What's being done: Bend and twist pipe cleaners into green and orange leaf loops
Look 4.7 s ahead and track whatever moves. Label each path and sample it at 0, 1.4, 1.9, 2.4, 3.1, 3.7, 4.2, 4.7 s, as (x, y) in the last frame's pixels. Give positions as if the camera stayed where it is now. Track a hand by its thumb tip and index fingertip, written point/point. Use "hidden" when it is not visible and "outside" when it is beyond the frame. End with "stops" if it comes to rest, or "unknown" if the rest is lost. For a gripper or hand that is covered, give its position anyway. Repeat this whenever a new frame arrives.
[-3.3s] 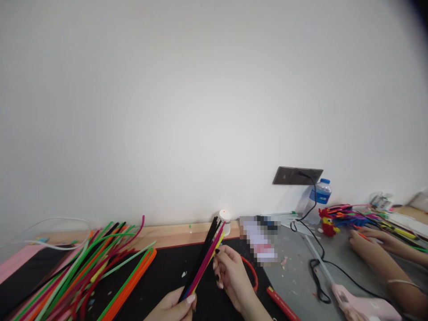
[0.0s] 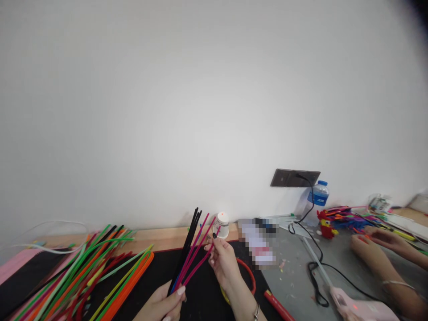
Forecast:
black and magenta pipe cleaner bundle: (184, 266) (192, 271) (192, 271) (189, 269) (200, 283) (199, 285) (196, 283) (190, 277)
left hand: (183, 283)/(182, 300) (189, 292)/(185, 309) (183, 289)/(183, 305) (181, 284)/(182, 300) unknown
right hand: (216, 235)/(211, 242) (213, 238)/(213, 241) (214, 236)/(213, 239) (215, 235)/(208, 238) (212, 237)/(215, 256) (213, 236)/(211, 258) (204, 240)/(201, 264) (189, 254)/(185, 270)

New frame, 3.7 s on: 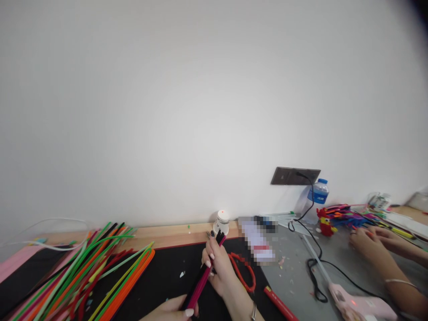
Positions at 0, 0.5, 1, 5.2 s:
black and magenta pipe cleaner bundle: (200, 281) (196, 280) (191, 274) (162, 291)
right hand: (214, 233)/(212, 255) (204, 237)/(202, 261) (189, 251)/(186, 267) (178, 318)/outside

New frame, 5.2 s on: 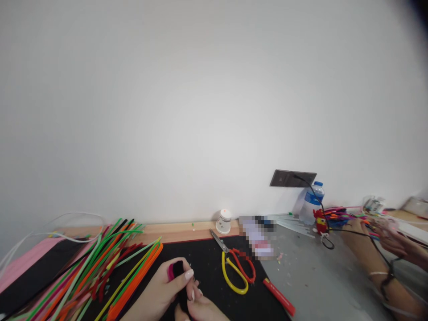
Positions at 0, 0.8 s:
black and magenta pipe cleaner bundle: (177, 272) (182, 265)
left hand: (196, 268)/(189, 282) (195, 263)/(198, 263)
right hand: (191, 293)/outside (195, 286)/(188, 297)

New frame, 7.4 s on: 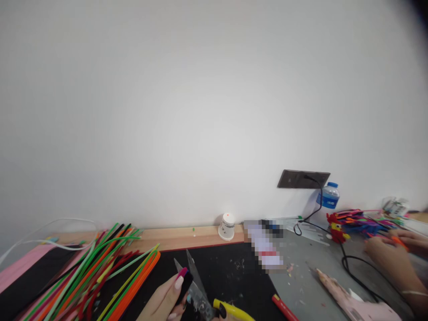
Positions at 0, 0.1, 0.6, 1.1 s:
red and yellow scissors: (211, 305) (211, 305) (224, 285) (231, 274)
left hand: (184, 277)/(186, 299) (183, 275)/(182, 299) (187, 278)/(180, 308) (187, 279)/(184, 304)
right hand: (385, 241)/(375, 277) (371, 292)/(382, 294) unknown

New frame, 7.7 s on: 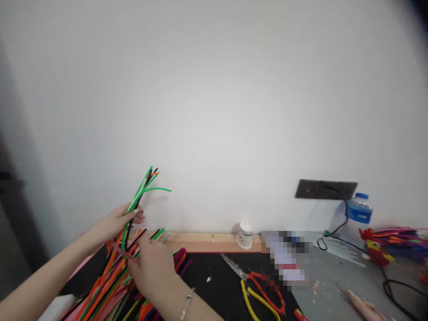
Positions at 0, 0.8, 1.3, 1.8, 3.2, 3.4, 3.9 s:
green, orange and black pipe cleaner bundle: (133, 210) (115, 192) (145, 204) (209, 242) (244, 248) (236, 249) (201, 256)
left hand: (144, 208)/(142, 210) (123, 187)/(127, 185) (155, 191)/(158, 189) (214, 218)/(214, 218) (171, 237)/(166, 239) (193, 234)/(192, 234) (213, 222)/(210, 228)
right hand: (134, 259)/(141, 238) (137, 288)/(135, 278) (168, 252)/(165, 241) (212, 262)/(211, 245) (238, 251)/(235, 259) (231, 255)/(228, 264) (207, 303)/(207, 317)

